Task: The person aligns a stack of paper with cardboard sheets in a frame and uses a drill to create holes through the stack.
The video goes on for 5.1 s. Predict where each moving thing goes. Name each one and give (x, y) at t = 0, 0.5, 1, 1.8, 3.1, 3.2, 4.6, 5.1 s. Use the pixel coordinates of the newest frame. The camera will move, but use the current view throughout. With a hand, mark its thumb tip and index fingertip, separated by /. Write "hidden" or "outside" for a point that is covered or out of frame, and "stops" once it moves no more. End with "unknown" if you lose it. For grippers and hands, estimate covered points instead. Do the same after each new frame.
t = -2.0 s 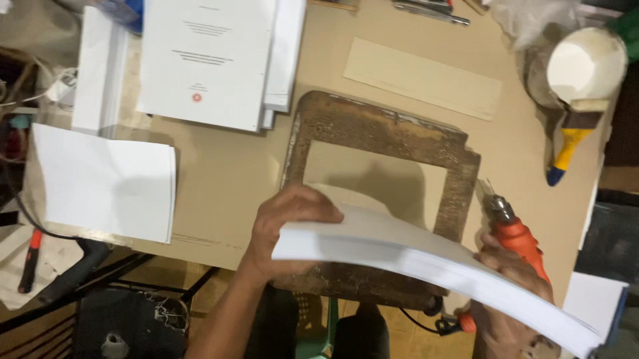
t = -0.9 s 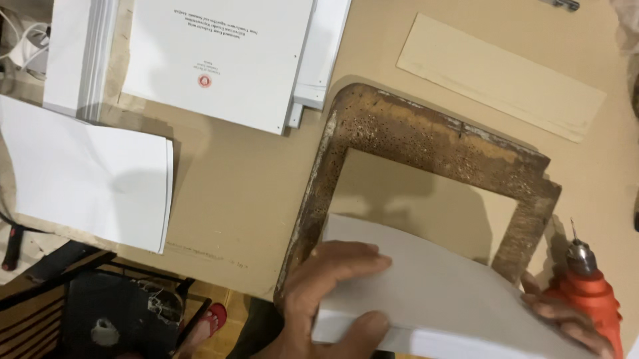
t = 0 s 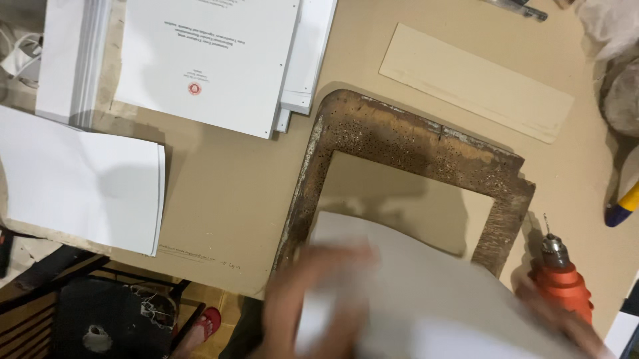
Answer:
left hand: (368, 320)/(375, 262) (360, 295)/(369, 230) (343, 264)/(340, 217) (357, 309)/(345, 262) outside/(411, 324) (404, 338)/(385, 293) (350, 301)/(355, 257) (352, 276)/(336, 241)
right hand: (568, 266)/(558, 274) (536, 299)/(518, 271) (540, 283)/(535, 252) outside/(535, 322) (549, 335)/(587, 312) (542, 344)/(577, 307) outside (497, 298)/(529, 281)

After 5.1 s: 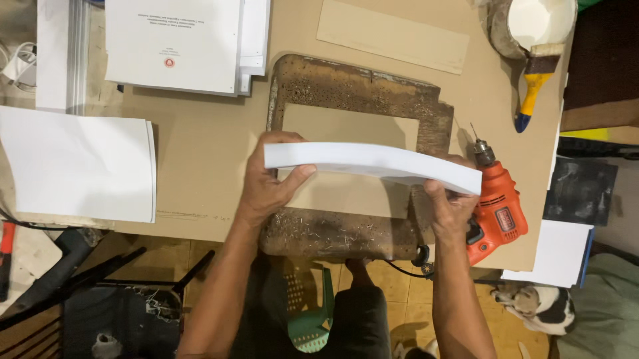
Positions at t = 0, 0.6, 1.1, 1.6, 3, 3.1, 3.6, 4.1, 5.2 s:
left hand: (309, 165)/(292, 138) (305, 172)/(295, 150) (301, 172)/(265, 127) (334, 160)/(320, 122) (305, 158)/(279, 120) (316, 158)/(294, 165) (308, 150)/(298, 129) (313, 160)/(303, 138) (334, 153)/(323, 110)
right hand: (427, 178)/(447, 160) (422, 192)/(460, 152) (367, 174)/(374, 161) (427, 160)/(452, 140) (463, 195)/(509, 164) (478, 193)/(539, 159) (426, 168)/(449, 148) (431, 191)/(464, 145) (426, 167)/(456, 137)

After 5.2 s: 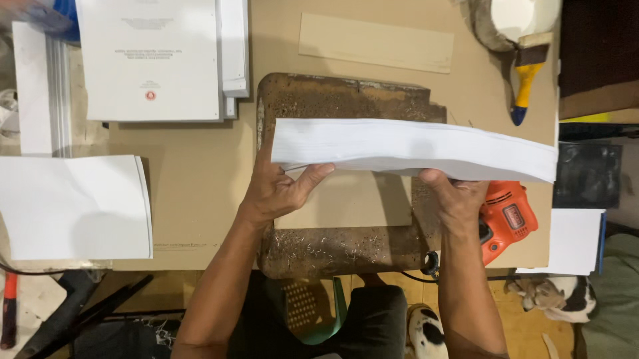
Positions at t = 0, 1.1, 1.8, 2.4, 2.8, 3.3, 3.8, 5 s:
left hand: (330, 169)/(314, 127) (389, 176)/(394, 118) (305, 177)/(285, 152) (302, 178)/(286, 157) (308, 182)/(296, 158) (338, 173)/(320, 138) (326, 170)/(313, 143) (367, 190)/(367, 172)
right hand: (428, 172)/(455, 138) (434, 193)/(451, 167) (419, 173)/(444, 141) (402, 171)/(425, 148) (352, 182)/(343, 136) (427, 173)/(460, 133) (410, 168)/(428, 139) (357, 244)/(360, 242)

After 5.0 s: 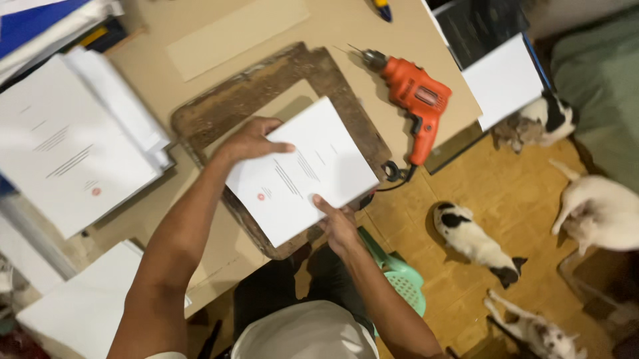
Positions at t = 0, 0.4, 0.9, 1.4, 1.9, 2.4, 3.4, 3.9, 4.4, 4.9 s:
long beige cardboard strip: (238, 34) (238, 34) (238, 34) (238, 34) (238, 34) (238, 34) (225, 37) (367, 77) (374, 120) (354, 126)
left hand: (291, 152)/(287, 138) (291, 140)/(287, 125) (295, 141)/(290, 124) (294, 142)/(292, 134) (242, 161)/(237, 145) (224, 161)/(220, 154) (249, 183)/(236, 183) (249, 189)/(237, 185) (253, 189)/(240, 188) (270, 206)/(253, 207)
right hand: (311, 194)/(320, 192) (324, 238)/(326, 230) (331, 190)/(352, 159) (333, 193)/(355, 161) (329, 193)/(350, 158) (343, 180)/(351, 156) (257, 43)/(254, 15) (374, 105)/(377, 98) (381, 135)/(382, 131) (357, 143)/(358, 132)

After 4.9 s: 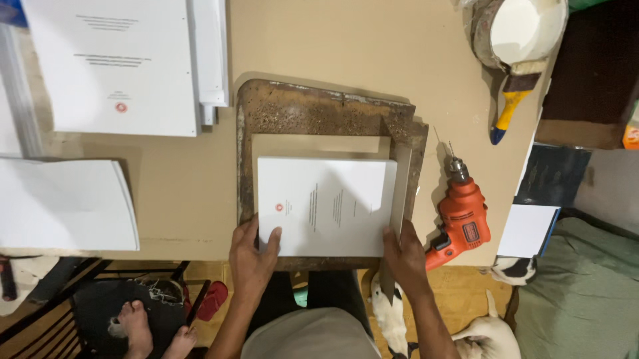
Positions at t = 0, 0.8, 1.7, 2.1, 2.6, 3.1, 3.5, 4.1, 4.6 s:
long beige cardboard strip: (398, 214) (347, 149) (338, 149) (337, 152) (332, 149) (333, 149) (334, 148) (328, 99) (335, 96)
left hand: (277, 231)/(259, 213) (296, 276)/(295, 267) (322, 251)/(333, 247) (325, 253)/(335, 251) (348, 254)/(355, 260) (326, 254)/(336, 257) (325, 256)/(335, 259) (277, 218)/(280, 210) (267, 164)/(267, 148)
right hand: (388, 229)/(394, 216) (382, 162)/(385, 159) (327, 163)/(308, 151) (323, 173)/(306, 154) (343, 170)/(325, 154) (336, 175)/(315, 157) (341, 171)/(312, 157) (388, 122)/(388, 109) (392, 165)/(391, 155)

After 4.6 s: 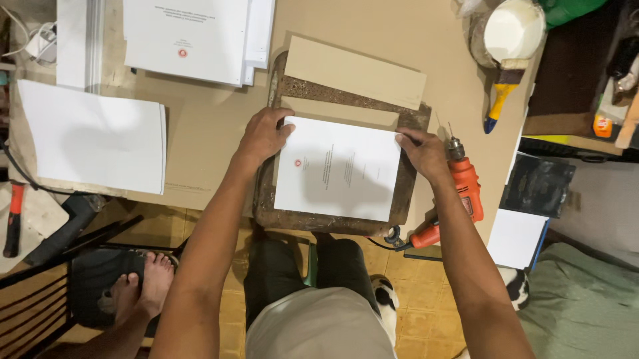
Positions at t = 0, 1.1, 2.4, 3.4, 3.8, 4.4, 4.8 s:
left hand: (290, 126)/(291, 113) (284, 177)/(279, 171) (260, 177)/(267, 174) (283, 128)/(279, 104) (290, 121)/(292, 113) (292, 119)/(295, 111) (292, 118)/(297, 110)
right hand: (398, 136)/(398, 130) (381, 203)/(390, 198) (393, 199)/(396, 196) (403, 154)/(406, 146) (398, 134)/(394, 127) (402, 139)/(398, 123) (403, 130)/(396, 120)

